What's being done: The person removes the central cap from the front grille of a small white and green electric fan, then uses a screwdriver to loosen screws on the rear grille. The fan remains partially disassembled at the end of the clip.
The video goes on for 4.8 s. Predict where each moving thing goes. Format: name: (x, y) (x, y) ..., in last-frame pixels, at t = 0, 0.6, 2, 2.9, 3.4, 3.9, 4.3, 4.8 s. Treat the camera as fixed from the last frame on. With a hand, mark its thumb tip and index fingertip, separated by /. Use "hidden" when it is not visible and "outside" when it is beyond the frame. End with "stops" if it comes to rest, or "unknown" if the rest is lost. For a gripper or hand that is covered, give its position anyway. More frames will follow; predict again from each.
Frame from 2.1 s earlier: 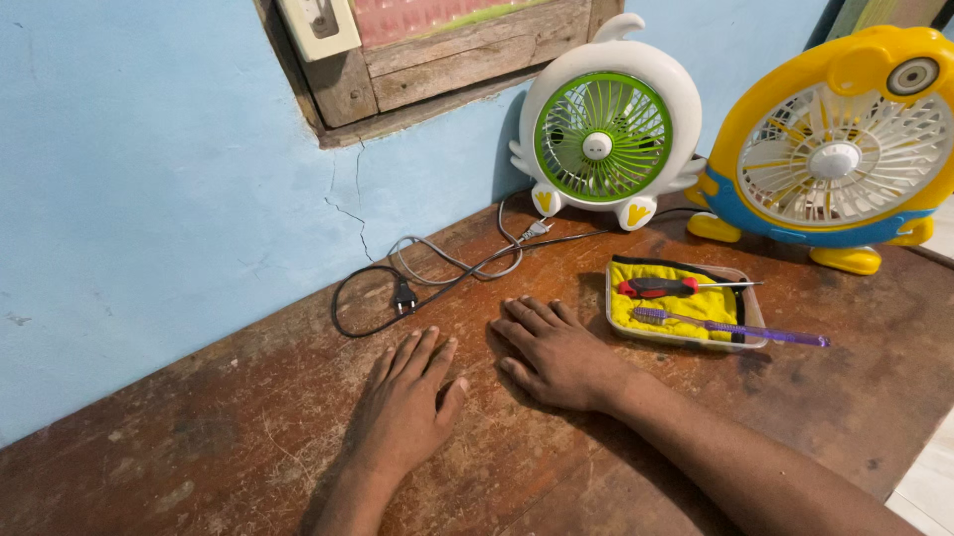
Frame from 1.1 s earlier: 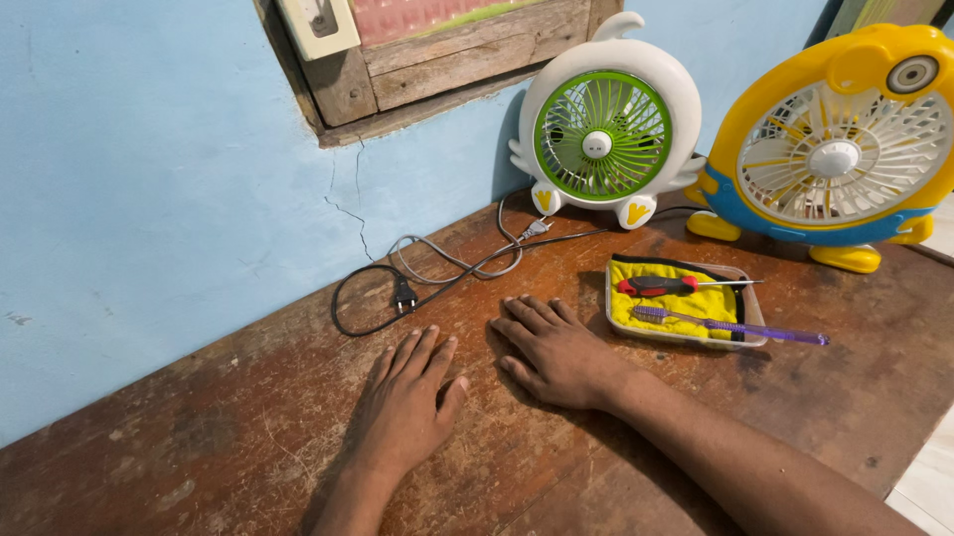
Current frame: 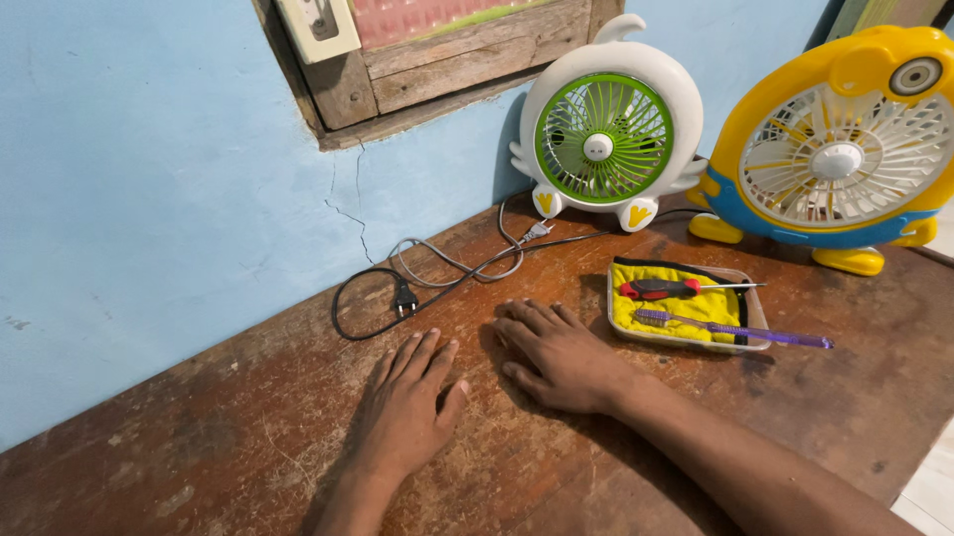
small white and green electric fan: (604, 138) (604, 138) (616, 118) (487, 262) (431, 334) (422, 319) (412, 317) (412, 316)
left hand: (461, 386)/(447, 343) (459, 310)/(442, 258) (452, 275)/(431, 217) (366, 394)/(303, 340) (358, 441)/(272, 391) (349, 432)/(256, 389) (341, 432)/(250, 409) (365, 434)/(301, 387)
right hand: (510, 369)/(497, 318) (646, 127)/(671, 69) (674, 91)/(706, 49) (578, 228)/(587, 156) (506, 306)/(508, 233) (511, 356)/(545, 259) (504, 353)/(535, 266) (512, 371)/(500, 340)

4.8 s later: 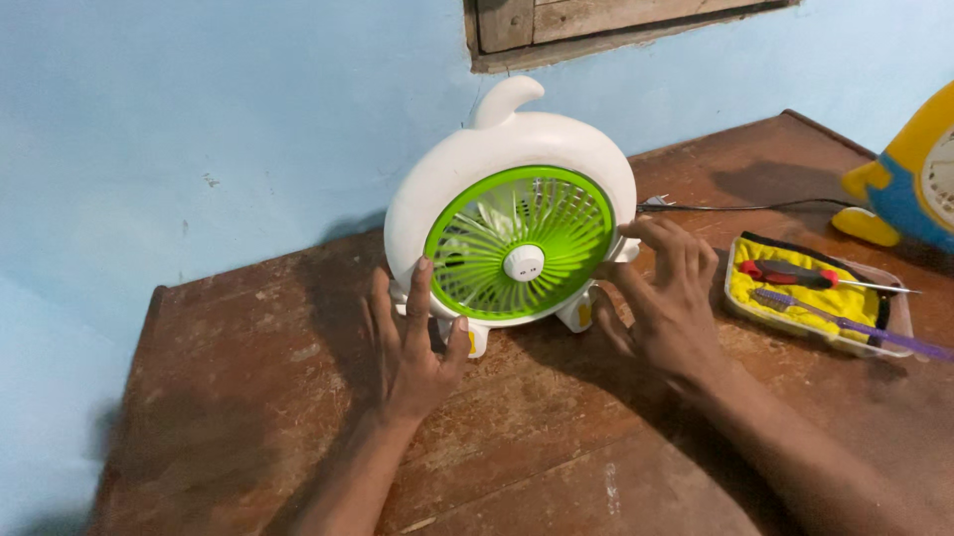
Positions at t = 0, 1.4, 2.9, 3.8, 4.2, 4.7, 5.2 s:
left hand: (459, 322)/(421, 265) (490, 341)/(429, 278) (482, 328)/(436, 278) (500, 350)/(429, 282) (502, 350)/(438, 277) (502, 346)/(444, 273) (494, 336)/(441, 269)
right hand: (600, 299)/(599, 266) (612, 299)/(605, 243) (607, 302)/(597, 248) (604, 308)/(599, 259) (603, 303)/(599, 234) (598, 308)/(595, 283) (592, 315)/(589, 290)

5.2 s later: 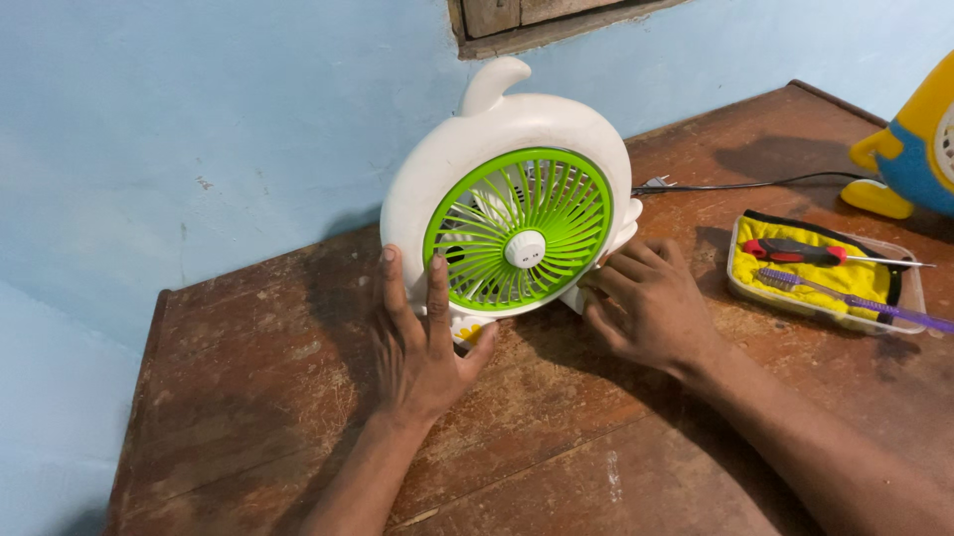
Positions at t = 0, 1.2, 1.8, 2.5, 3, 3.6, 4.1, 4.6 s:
small white and green electric fan: (511, 216) (507, 205) (489, 214) (511, 213) (503, 180) (510, 163) (525, 164) (514, 184)
left hand: (494, 329)/(435, 263) (467, 183)/(405, 118) (428, 187)/(380, 133) (477, 186)/(431, 122) (451, 132)/(414, 82) (481, 84)/(456, 44) (501, 85)/(481, 41) (449, 141)/(418, 85)
right hand: (593, 305)/(589, 279) (577, 302)/(581, 268) (493, 273)/(539, 253) (515, 250)/(566, 249) (513, 191)/(556, 189) (521, 161)/(559, 163) (529, 180)/(555, 149) (508, 205)/(545, 184)

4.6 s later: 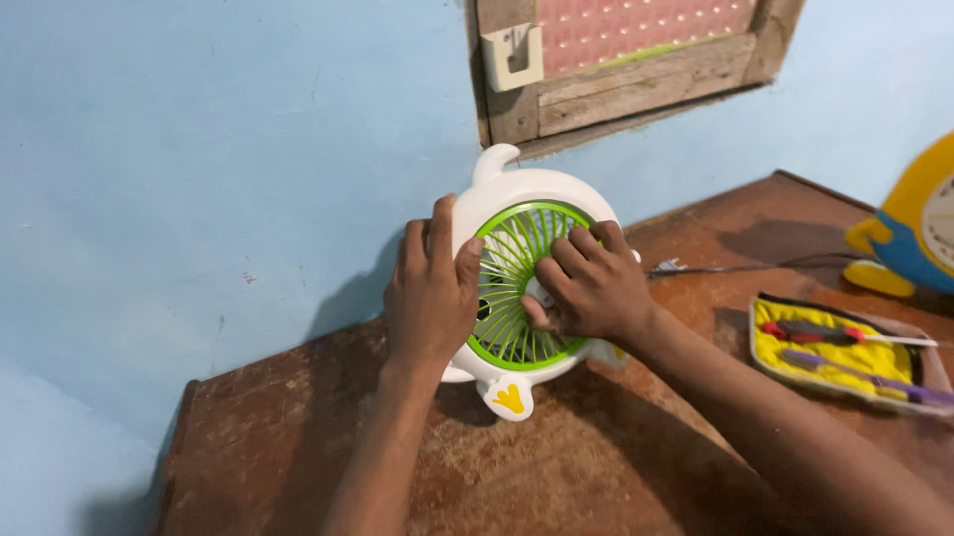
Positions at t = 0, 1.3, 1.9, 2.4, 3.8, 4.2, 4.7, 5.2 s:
small white and green electric fan: (531, 277) (550, 310) (542, 306) (539, 307) (516, 256) (514, 269) (546, 303) (551, 301)
left hand: (475, 243)/(449, 200) (475, 323)/(422, 273) (477, 364)/(425, 318) (480, 366)/(424, 320) (483, 326)/(422, 261) (489, 335)/(421, 273) (479, 324)/(424, 265) (470, 292)/(441, 242)
right hand: (525, 294)/(557, 275) (554, 359)/(598, 340) (544, 345)/(588, 334) (544, 351)/(595, 317) (526, 264)/(559, 270) (533, 296)/(559, 285) (543, 293)/(592, 293) (543, 298)/(588, 282)

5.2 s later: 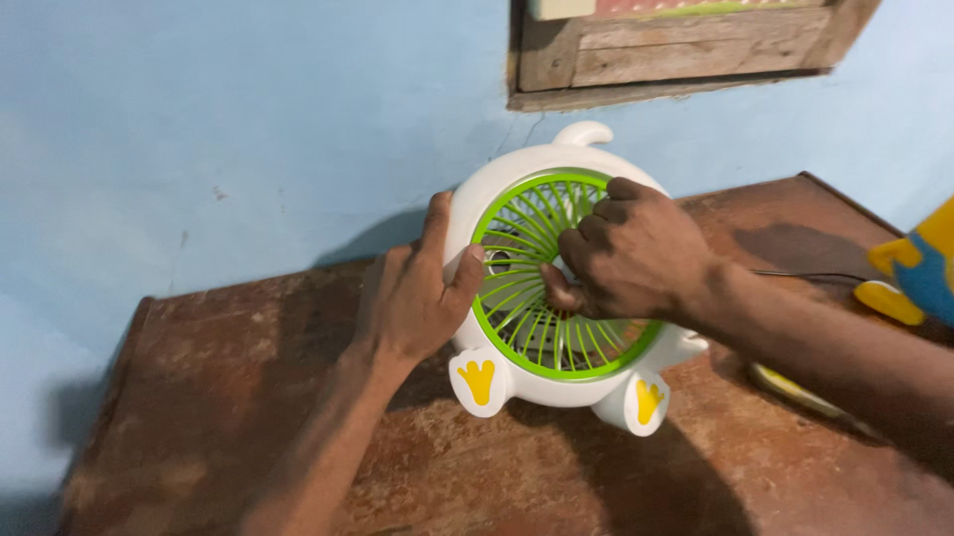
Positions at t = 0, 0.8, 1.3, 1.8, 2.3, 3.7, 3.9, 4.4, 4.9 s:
small white and green electric fan: (560, 274) (544, 279) (550, 291) (559, 302) (589, 305) (568, 272) (551, 261) (493, 240) (535, 291)
left hand: (473, 253)/(448, 192) (477, 321)/(396, 260) (445, 315)/(393, 244) (480, 364)/(406, 306) (507, 379)/(439, 305) (550, 377)/(464, 307) (527, 354)/(441, 289) (461, 330)/(401, 283) (449, 355)/(418, 260)
right hand: (552, 269)/(604, 258) (558, 259)/(607, 284) (529, 312)/(592, 284) (553, 337)/(621, 317) (591, 356)/(641, 348) (614, 264)/(610, 298) (585, 258)/(594, 288) (497, 269)/(551, 246) (638, 277)/(671, 230)

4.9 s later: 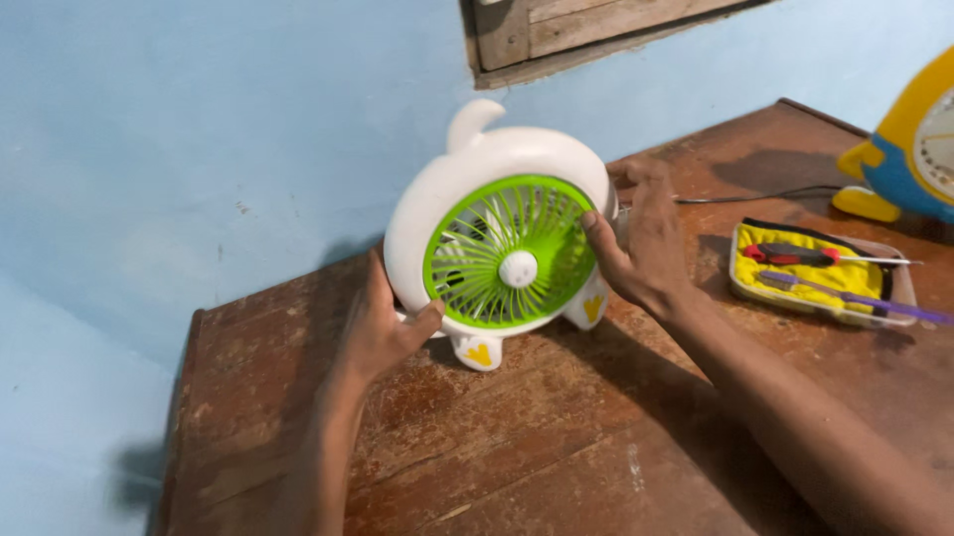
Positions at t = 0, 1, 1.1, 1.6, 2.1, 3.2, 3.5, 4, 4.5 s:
small white and green electric fan: (504, 241) (509, 247) (508, 247) (503, 248) (508, 248) (499, 224) (498, 220) (499, 215) (507, 232)
left hand: (439, 308)/(400, 231) (522, 285)/(482, 305) (521, 286)/(481, 300) (511, 280)/(476, 298) (519, 281)/(472, 289) (519, 257)/(483, 279) (510, 247)/(491, 265) (499, 248)/(499, 286) (477, 236)/(402, 170)
right hand: (589, 215)/(614, 169) (606, 259)/(615, 231) (599, 262)/(614, 222) (592, 263)/(606, 216) (590, 262)/(608, 215) (569, 196)/(590, 178) (567, 190)/(588, 172) (566, 182)/(590, 161) (579, 178)/(575, 150)

